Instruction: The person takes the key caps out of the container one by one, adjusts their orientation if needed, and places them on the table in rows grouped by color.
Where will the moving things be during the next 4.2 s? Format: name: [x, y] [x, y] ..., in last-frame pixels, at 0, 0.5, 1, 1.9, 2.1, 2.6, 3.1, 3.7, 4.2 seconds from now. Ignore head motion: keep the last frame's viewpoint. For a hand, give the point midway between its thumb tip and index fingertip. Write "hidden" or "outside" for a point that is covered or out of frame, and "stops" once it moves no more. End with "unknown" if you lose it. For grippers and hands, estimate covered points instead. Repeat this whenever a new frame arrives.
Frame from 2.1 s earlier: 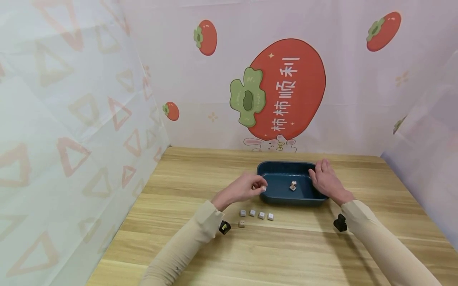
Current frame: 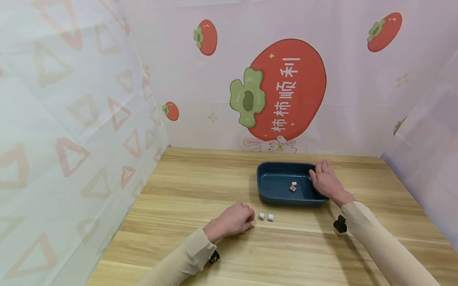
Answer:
left hand: [252, 226] [253, 226] [256, 214] [274, 194] [276, 190] [284, 189] [292, 187] [294, 188] [296, 188]

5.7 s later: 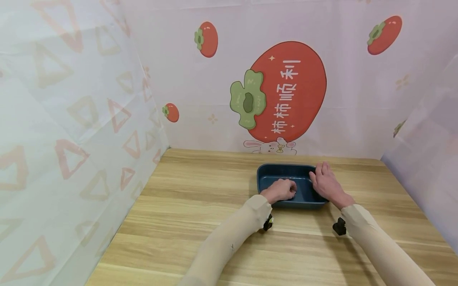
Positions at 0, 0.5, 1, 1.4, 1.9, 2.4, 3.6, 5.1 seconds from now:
pale pink key cap: hidden hidden hidden hidden hidden [289, 187] [275, 193] [266, 219]
left hand: [297, 195] [296, 195] [295, 192] [294, 190] [294, 188] [293, 192] [278, 195] [267, 222]

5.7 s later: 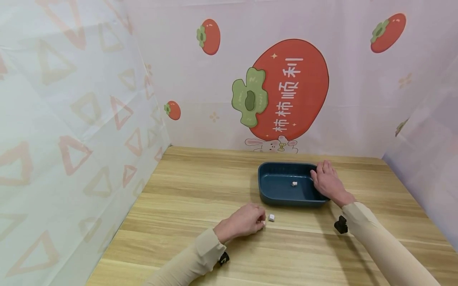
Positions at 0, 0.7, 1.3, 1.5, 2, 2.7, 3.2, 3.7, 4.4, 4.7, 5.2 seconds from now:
left hand: [264, 225] [263, 227] [267, 215] [269, 211] [278, 205] [289, 185] [296, 181] [299, 177] [297, 179] [298, 182] [301, 183]

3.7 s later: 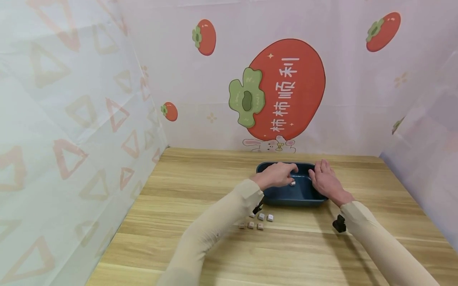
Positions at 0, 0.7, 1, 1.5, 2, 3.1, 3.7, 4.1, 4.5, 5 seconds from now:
pale pink key cap: [293, 184] [293, 184] [293, 184] [294, 183] [294, 182] hidden hidden [281, 177] [281, 178] [283, 182]
left hand: [297, 177] [295, 179] [296, 182] [299, 182] [295, 184] [288, 183] [286, 179] [284, 178] [284, 180] [286, 184]

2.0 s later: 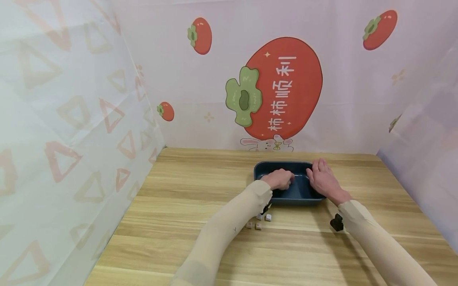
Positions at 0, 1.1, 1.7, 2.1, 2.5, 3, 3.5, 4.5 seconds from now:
pale pink key cap: [292, 181] hidden hidden [279, 176] [279, 178] [281, 182] [284, 188] [281, 208]
left hand: [293, 184] [286, 182] [284, 179] [282, 178] [282, 179] [284, 183] [287, 190] [283, 211]

